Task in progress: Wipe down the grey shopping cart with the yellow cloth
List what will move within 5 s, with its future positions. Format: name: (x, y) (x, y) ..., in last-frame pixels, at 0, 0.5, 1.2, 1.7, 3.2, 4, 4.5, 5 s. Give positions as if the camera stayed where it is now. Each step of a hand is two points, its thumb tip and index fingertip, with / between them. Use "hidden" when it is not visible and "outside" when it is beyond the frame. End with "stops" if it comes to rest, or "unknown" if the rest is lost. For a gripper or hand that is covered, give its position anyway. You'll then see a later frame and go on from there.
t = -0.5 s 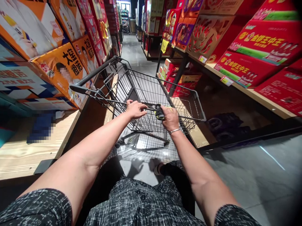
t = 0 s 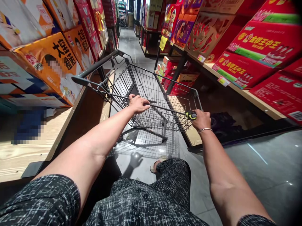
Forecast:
grey wire shopping cart: (144, 99) (151, 97) (156, 99) (153, 97) (153, 96) (152, 97) (153, 97) (158, 101)
yellow and dark grey cloth: (191, 116) (184, 121) (165, 141) (178, 126) (185, 135) (163, 118) (172, 130) (142, 121)
left hand: (150, 106)/(150, 105) (159, 109)/(156, 107) (158, 108)/(156, 109) (158, 107)/(156, 109) (157, 106)/(156, 108) (158, 105)/(156, 110) (155, 101)/(152, 104) (148, 111)/(147, 109)
right hand: (194, 118)/(192, 112) (185, 126)/(184, 116) (161, 145)/(158, 144) (175, 133)/(169, 127) (183, 144)/(176, 136) (170, 123)/(163, 113) (176, 134)/(172, 123) (142, 130)/(136, 125)

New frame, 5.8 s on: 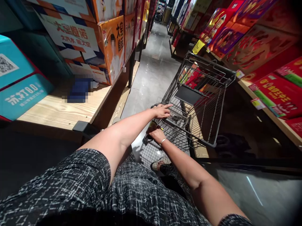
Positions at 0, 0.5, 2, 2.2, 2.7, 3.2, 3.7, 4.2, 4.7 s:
yellow and dark grey cloth: (153, 129) (151, 138) (172, 129) (188, 140) (159, 124) (151, 133) (160, 139) (168, 135) (168, 132)
left hand: (169, 116)/(169, 117) (159, 110)/(160, 111) (155, 106)/(158, 102) (155, 107)/(159, 103) (154, 110)/(158, 103) (156, 110)/(160, 104) (156, 109)/(160, 104) (153, 107)/(157, 102) (159, 116)/(160, 115)
right hand: (150, 134)/(148, 134) (147, 141)/(147, 144) (175, 135)/(169, 130) (191, 149)/(183, 142) (151, 130)/(146, 127) (146, 139)/(146, 141) (156, 143)/(153, 144) (165, 143)/(160, 142) unknown

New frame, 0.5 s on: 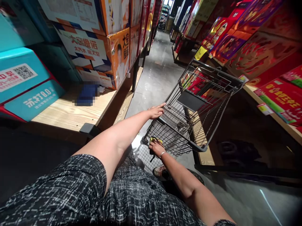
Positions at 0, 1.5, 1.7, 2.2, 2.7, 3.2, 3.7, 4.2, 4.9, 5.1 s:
grey wire shopping cart: (186, 112) (186, 109) (187, 110) (189, 109) (190, 109) (192, 108) (192, 109) (193, 109) (188, 107) (188, 108)
yellow and dark grey cloth: (154, 142) (175, 133) (192, 144) (162, 127) (154, 137) (163, 143) (171, 139) (170, 136) (169, 132) (165, 126)
left hand: (162, 114)/(163, 115) (158, 110)/(161, 106) (158, 110)/(162, 107) (157, 113)/(161, 107) (159, 114)/(163, 108) (159, 113)/(163, 108) (156, 111)/(160, 106) (162, 120)/(163, 119) (156, 118)/(154, 116) (155, 117)/(153, 115)
right hand: (150, 145)/(150, 148) (178, 139)/(172, 134) (194, 154)/(186, 146) (154, 133)/(149, 130) (149, 143)/(148, 144) (158, 147)/(156, 148) (168, 147)/(163, 145) unknown

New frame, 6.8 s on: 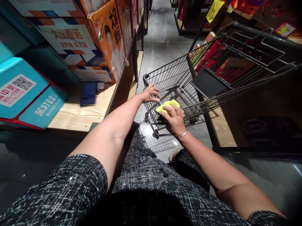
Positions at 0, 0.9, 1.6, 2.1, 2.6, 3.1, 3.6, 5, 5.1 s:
grey wire shopping cart: (198, 85) (202, 83) (199, 81) (190, 84) (192, 82) (192, 80) (195, 78) (190, 78) (190, 77)
yellow and dark grey cloth: (167, 107) (175, 103) (176, 97) (154, 120) (159, 106) (158, 115) (169, 91) (158, 114) (160, 112)
left hand: (159, 102)/(158, 99) (159, 100)/(160, 99) (155, 95)/(154, 92) (157, 98)/(154, 92) (149, 93)/(149, 86) (148, 92)/(148, 84) (149, 90)/(151, 86) (162, 89)/(160, 97) (161, 89)/(160, 96)
right hand: (167, 115)/(159, 111) (170, 116)/(166, 107) (172, 105)/(170, 103) (154, 125)/(151, 126) (158, 112)/(155, 113) (158, 119)/(153, 118) (167, 101)/(161, 95) (160, 117)/(155, 117) (162, 116)/(157, 116)

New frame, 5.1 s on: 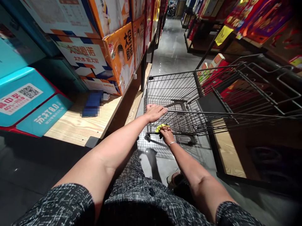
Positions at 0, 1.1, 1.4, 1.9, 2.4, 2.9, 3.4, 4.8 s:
grey wire shopping cart: (198, 100) (203, 105) (203, 106) (203, 106) (204, 107) (199, 104) (201, 105) (204, 106)
yellow and dark grey cloth: (162, 128) (180, 121) (211, 111) (189, 111) (226, 117) (173, 126) (200, 121) (197, 131)
left hand: (166, 108)/(164, 114) (155, 105)/(155, 107) (162, 110)/(162, 105) (162, 111)/(164, 107) (164, 115)/(171, 105) (161, 114)/(169, 107) (162, 113)/(168, 105) (180, 119)/(184, 109)
right hand: (164, 133)/(159, 131) (184, 124)/(180, 122) (209, 117)/(213, 107) (195, 114)/(190, 111) (231, 125)/(229, 116) (174, 131)/(169, 128) (201, 126)/(196, 122) (198, 141)/(194, 134)

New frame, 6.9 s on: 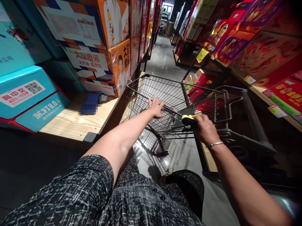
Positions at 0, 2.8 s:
grey wire shopping cart: (177, 110) (164, 113)
yellow and dark grey cloth: (188, 121) (198, 111)
left hand: (163, 116)/(165, 105) (174, 134)/(168, 133)
right hand: (196, 126)/(191, 118) (194, 108)/(195, 107)

